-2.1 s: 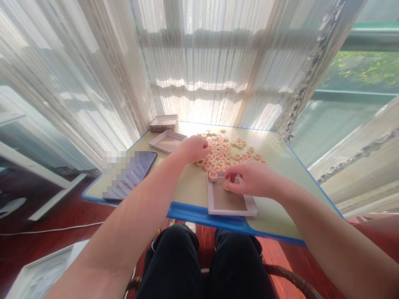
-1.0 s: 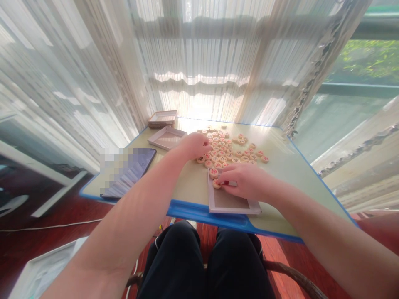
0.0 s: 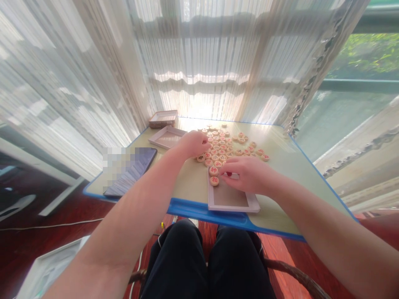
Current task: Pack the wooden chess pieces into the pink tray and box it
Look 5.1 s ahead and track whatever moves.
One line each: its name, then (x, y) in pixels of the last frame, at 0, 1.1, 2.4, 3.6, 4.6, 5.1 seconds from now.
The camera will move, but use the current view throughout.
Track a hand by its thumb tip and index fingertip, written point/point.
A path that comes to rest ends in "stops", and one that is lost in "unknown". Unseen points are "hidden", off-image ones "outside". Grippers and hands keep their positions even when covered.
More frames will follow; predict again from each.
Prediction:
left hand: (206, 146)/(203, 151) (209, 146)/(214, 145) (203, 142)/(208, 143) (207, 143)/(211, 140) (190, 135)/(198, 129) (188, 135)/(195, 134)
right hand: (225, 176)/(221, 178) (234, 157)/(230, 158) (232, 151)/(227, 147) (257, 149)/(249, 139) (251, 149)/(244, 144) (251, 149)/(244, 144)

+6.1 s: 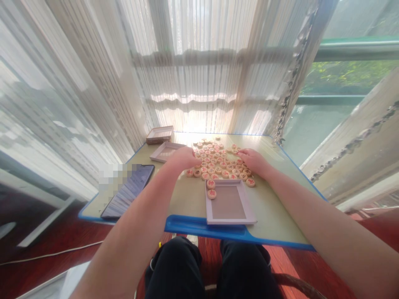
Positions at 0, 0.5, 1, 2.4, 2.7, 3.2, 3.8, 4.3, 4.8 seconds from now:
round wooden chess piece with red character: hidden hidden hidden (224, 190) (224, 190) (213, 192) stops
left hand: (199, 164)/(195, 163) (216, 162)/(212, 157) (219, 155)/(217, 156) (212, 153)/(213, 153) (212, 150)/(211, 148) (209, 144)/(208, 145) (209, 145)/(208, 147) (208, 143)/(209, 146) (211, 145)/(213, 148)
right hand: (239, 153)/(237, 155) (230, 158)/(228, 161) (223, 165)/(221, 160) (226, 190)/(227, 191) (228, 192)/(226, 191) (219, 196)/(212, 194) (218, 195)/(211, 192) (223, 193)/(221, 196) (224, 194)/(218, 197)

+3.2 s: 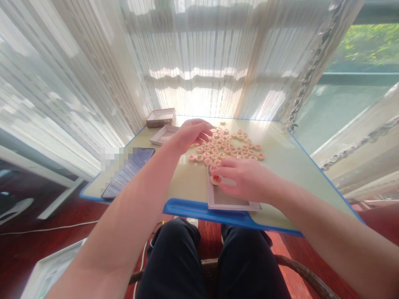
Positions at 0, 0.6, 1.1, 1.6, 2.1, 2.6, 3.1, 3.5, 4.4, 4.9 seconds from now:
left hand: (213, 127)/(212, 128) (213, 128)/(212, 130) (212, 126)/(213, 130) (215, 127)/(217, 131) (213, 125)/(214, 129) (206, 136)/(206, 130) (207, 135)/(206, 129) (213, 138)/(209, 134) stops
right hand: (221, 182)/(214, 179) (220, 181)/(213, 178) (226, 179)/(224, 182) (227, 180)/(220, 183) (228, 179)/(220, 184) (243, 139)/(241, 136) (238, 142)/(239, 138) (239, 143)/(237, 140) (241, 139)/(236, 134) (237, 137)/(232, 133)

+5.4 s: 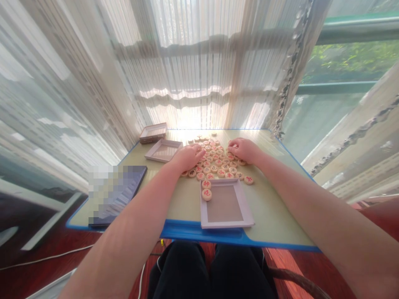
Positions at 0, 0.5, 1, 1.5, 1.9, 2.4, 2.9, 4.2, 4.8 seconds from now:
right hand: (229, 148)/(230, 149) (226, 149)/(225, 146) (228, 150)/(226, 150) (240, 147)/(235, 144) (206, 139)/(206, 139) (202, 138)/(203, 141) (209, 136)/(208, 135) (213, 133)/(211, 136) (207, 141)/(205, 140)

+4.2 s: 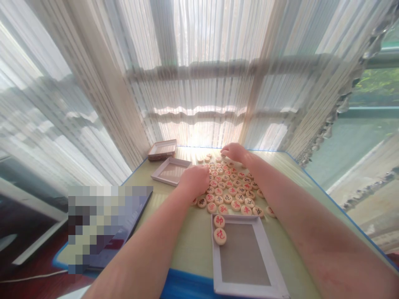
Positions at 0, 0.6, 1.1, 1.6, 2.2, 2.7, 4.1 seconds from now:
left hand: (208, 173)/(206, 176) (207, 172)/(207, 174) (206, 171)/(206, 174) (206, 171)/(206, 175) (196, 171)/(200, 171) (198, 173)/(203, 168) (198, 172)/(200, 172)
right hand: (224, 152)/(221, 155) (217, 160)/(216, 159) (215, 159)/(210, 158) (209, 161)/(207, 162) (207, 163)/(208, 163) (210, 158)/(204, 156) (208, 162)/(202, 162)

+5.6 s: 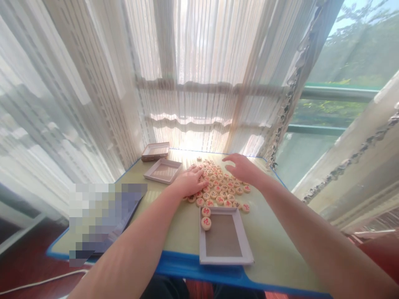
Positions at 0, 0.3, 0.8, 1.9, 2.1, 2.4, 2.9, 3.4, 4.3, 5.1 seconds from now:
pink tray: (224, 235) (224, 235) (224, 235) (224, 235) (224, 235) (224, 235) (227, 231) (225, 221) stops
round wooden chess piece with red character: hidden hidden hidden hidden hidden hidden hidden hidden (222, 211) (217, 221)
left hand: (208, 182)/(204, 170) (207, 180)/(204, 173) (205, 177)/(202, 173) (217, 179)/(214, 180) (213, 179)/(217, 179) (210, 176)/(212, 178) (205, 171)/(208, 168) (218, 183)/(219, 177) (202, 192)/(199, 192) (203, 199)/(203, 199)
right hand: (227, 165)/(222, 161) (242, 179)/(240, 174) (242, 181)/(237, 179) (233, 182)/(230, 184) (234, 181)/(231, 185) (235, 182)/(232, 184) (227, 203)/(227, 207) (227, 194)/(226, 194) (223, 215)/(226, 213) (219, 225)/(220, 222)

